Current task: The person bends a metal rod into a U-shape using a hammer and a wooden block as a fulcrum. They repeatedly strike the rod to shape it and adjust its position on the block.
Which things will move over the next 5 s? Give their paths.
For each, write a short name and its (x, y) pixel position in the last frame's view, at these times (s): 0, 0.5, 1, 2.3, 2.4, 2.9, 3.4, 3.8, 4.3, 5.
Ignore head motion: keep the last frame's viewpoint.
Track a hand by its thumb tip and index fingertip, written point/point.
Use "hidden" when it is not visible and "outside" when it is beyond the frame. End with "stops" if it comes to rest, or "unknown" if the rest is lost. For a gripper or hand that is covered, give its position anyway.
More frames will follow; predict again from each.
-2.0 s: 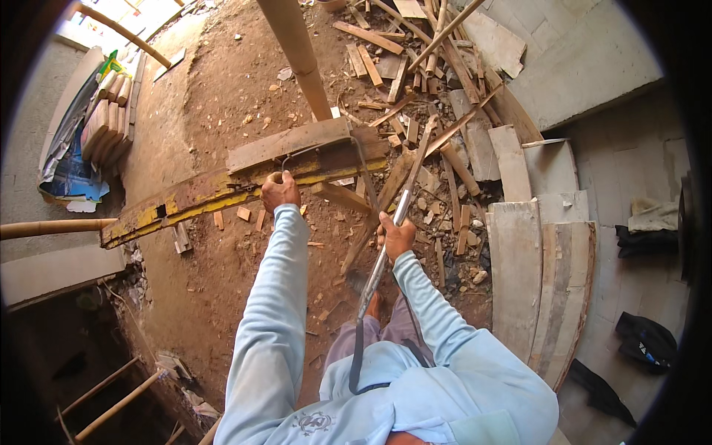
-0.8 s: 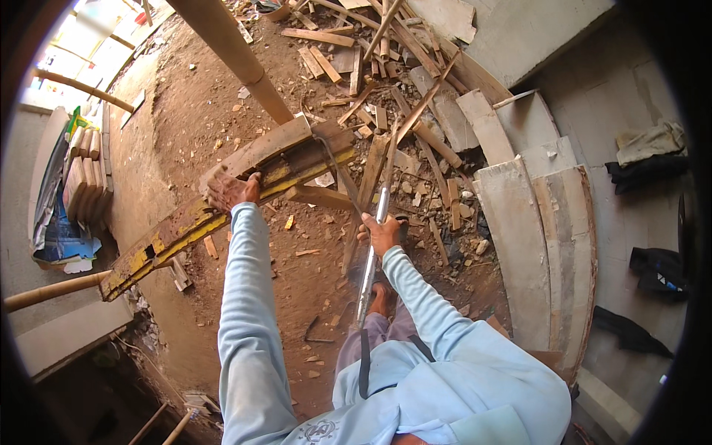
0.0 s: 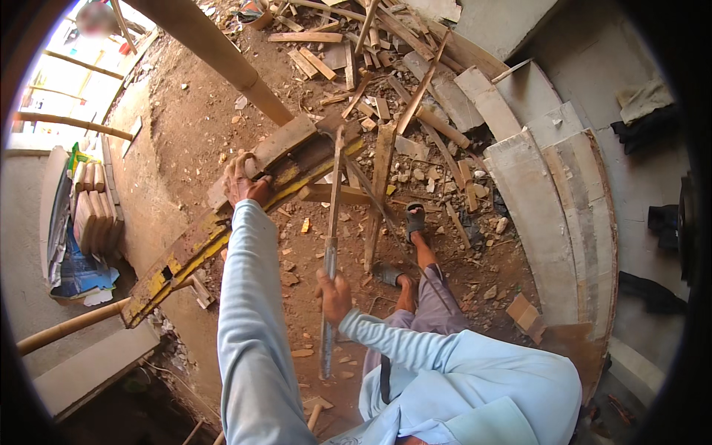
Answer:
rebar bending bar with silver pipe handle: (332, 239) (302, 234) (286, 232) (284, 228) (288, 231) (310, 237) (346, 235) (373, 222) (401, 197) (405, 180)
thin bent steel rod: (358, 171) (355, 172) (354, 177) (355, 171) (355, 171) (362, 161) (367, 144) (370, 130) (369, 109) (363, 107)
left hand: (269, 177)/(251, 158) (267, 180)/(248, 152) (267, 181)/(248, 154) (263, 183)/(247, 154) (263, 184)/(247, 155) (261, 185)/(244, 156) (262, 187)/(245, 156) (260, 189)/(244, 157) stops
right hand: (320, 271)/(321, 283) (282, 259)/(289, 266) (265, 245)/(270, 251) (259, 245)/(257, 258) (262, 249)/(265, 264) (289, 265)/(297, 276) (337, 268)/(351, 276) (376, 262)/(393, 264) (424, 232)/(434, 231) (435, 213)/(444, 212)

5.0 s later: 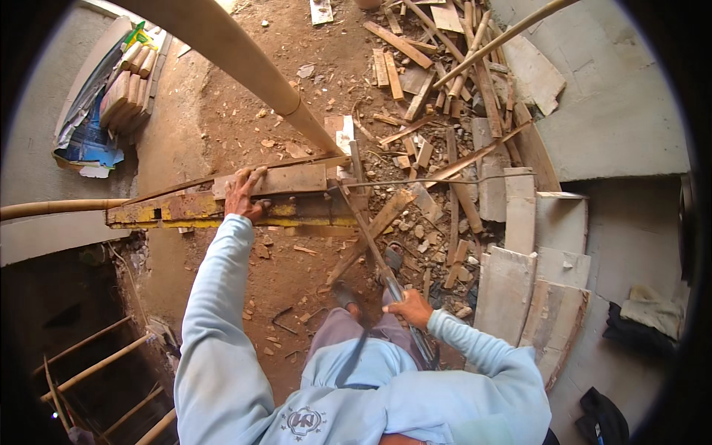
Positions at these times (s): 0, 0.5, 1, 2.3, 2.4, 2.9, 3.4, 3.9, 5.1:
rebar bending bar with silver pipe handle: (383, 265) (415, 166) (407, 148) (313, 322) (308, 329) (293, 351) (298, 328) (277, 317) (264, 325)
thin bent steel rod: (387, 182) (388, 180) (373, 182) (220, 261) (216, 266) (198, 283) (193, 276) (186, 268) (163, 289)
left hand: (263, 204)/(261, 169) (270, 199)/(258, 167) (251, 215)/(233, 204) (186, 357)/(186, 347) (182, 365)/(188, 357) (168, 383)/(168, 371) (163, 371)/(166, 360) (156, 364)/(165, 359) (143, 383)/(154, 381)
right hand: (387, 308)/(397, 309) (423, 201)/(431, 187) (417, 181)/(432, 179) (332, 365)/(348, 356) (333, 375)/(354, 365) (325, 395)/(349, 387) (329, 377)/(358, 365) (310, 366)/(332, 354) (299, 375)/(324, 353)

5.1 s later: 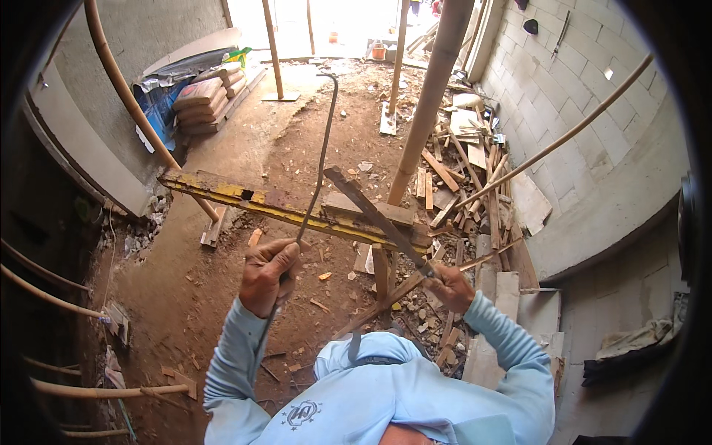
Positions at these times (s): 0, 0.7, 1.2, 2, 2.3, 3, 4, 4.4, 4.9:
rebar bending bar with silver pipe handle: (408, 250) (409, 247) (420, 247) (419, 251) (417, 246) (381, 265) (413, 273) (405, 251) (470, 230)
thin bent steel rod: (307, 217) (301, 223) (303, 223) (299, 224) (295, 220) (282, 227) (299, 240) (329, 195) (418, 240)
left hand: (293, 245)/(307, 250) (286, 251)/(298, 256) (288, 253)/(300, 259) (281, 254)/(294, 260) (278, 250)/(291, 258) (274, 247)/(285, 251) (299, 254)/(301, 255) (333, 191)/(338, 195) (408, 236)/(412, 237)
right hand: (426, 284)/(431, 285) (433, 282)/(441, 279) (446, 285)/(455, 279) (453, 289)/(462, 292) (451, 291)/(457, 293) (399, 294)/(413, 291) (412, 308)/(423, 304) (397, 280)/(402, 269) (452, 251)/(457, 250)

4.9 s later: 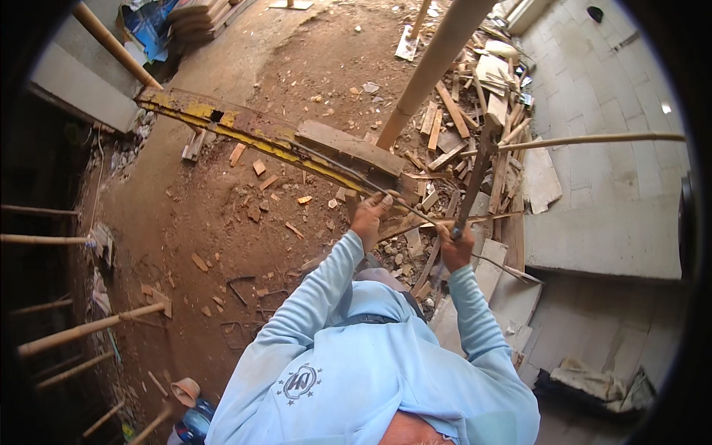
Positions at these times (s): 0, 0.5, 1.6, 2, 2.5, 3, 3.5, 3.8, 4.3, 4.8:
rebar bending bar with silver pipe handle: (466, 207) (491, 195) (466, 199) (463, 193) (457, 204) (458, 202) (492, 191) (467, 169) (459, 156) (460, 161)
thin bent steel rod: (398, 200) (413, 179) (416, 193) (416, 193) (413, 197) (411, 197) (418, 200) stops
left hand: (386, 195)/(392, 196) (327, 190)/(326, 188) (325, 163)/(325, 158) (323, 162)/(323, 158) (323, 166)/(325, 160) (334, 163)/(327, 162) (335, 166)/(331, 162) stops
right hand: (437, 224)/(443, 224) (474, 214)/(480, 218) (460, 215)/(469, 217) (459, 210)/(468, 210) (451, 219)/(456, 220) (452, 217)/(457, 221) (496, 200)/(504, 195) (479, 163)/(479, 158) (468, 147)/(466, 144) (467, 155)/(464, 149)

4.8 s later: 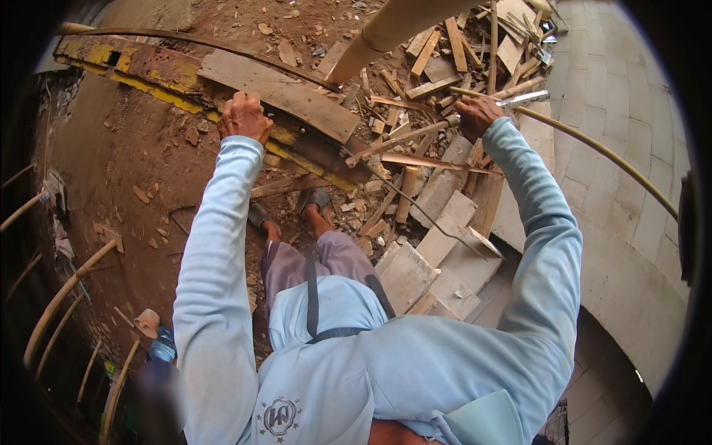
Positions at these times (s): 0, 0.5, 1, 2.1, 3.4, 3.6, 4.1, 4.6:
rebar bending bar with silver pipe handle: (448, 122) (445, 133) (454, 143) (412, 215) (384, 231) (371, 230) (392, 227) (399, 245)
thin bent steel rod: (372, 170) (368, 176) (367, 170) (340, 176) (309, 183) (302, 176) (314, 186) (318, 180)
left hand: (258, 117)/(253, 107) (251, 114)/(248, 107) (255, 109)/(252, 101) (267, 104)/(258, 95) (255, 260)/(252, 271) (238, 246)/(235, 258) (269, 262)/(268, 274) (273, 252)/(278, 256)
right hand: (461, 118)/(460, 109) (501, 124)/(498, 119) (509, 143)/(508, 139) (439, 260)/(443, 257) (395, 279)/(403, 280) (376, 279)/(385, 281) (402, 275)/(408, 274) (395, 283)/(403, 290)

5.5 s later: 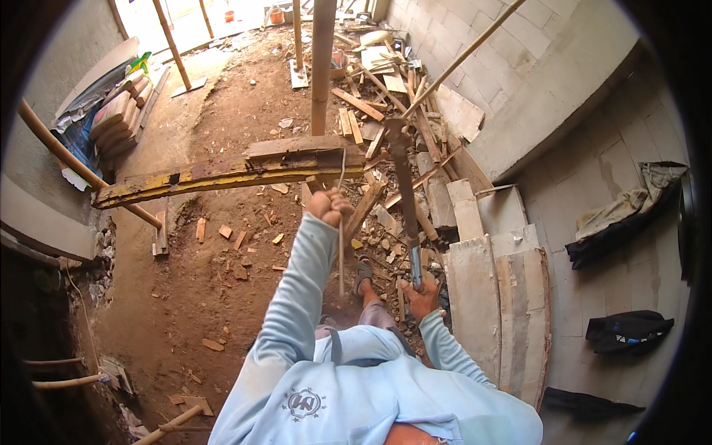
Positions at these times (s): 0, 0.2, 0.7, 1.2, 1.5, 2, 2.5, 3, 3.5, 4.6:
rebar bending bar with silver pipe handle: (413, 239) (438, 222) (513, 205) (411, 157) (379, 129) (413, 110) (397, 129) (386, 131) (379, 140) (381, 149)
thin bent steel rod: (340, 217) (350, 186) (356, 169) (342, 173) (335, 147) (343, 139) (354, 149) (340, 152) (345, 159) (345, 164)
left hand: (337, 193)/(341, 194) (338, 158)/(342, 157) (381, 177)/(381, 178) (392, 170)/(391, 171) (387, 148)/(385, 149) (303, 158)/(289, 163) (299, 193)/(306, 202) (286, 193)/(294, 202) (288, 199)/(295, 204) (290, 183)/(296, 194)
right hand: (404, 281)/(412, 291) (416, 272)/(422, 282) (481, 255)/(481, 259) (418, 192)/(427, 194) (410, 152)/(415, 142) (433, 131)/(438, 130) (420, 149)/(426, 149) (407, 150)/(413, 150) (404, 156)/(408, 156) (406, 163)/(409, 162)

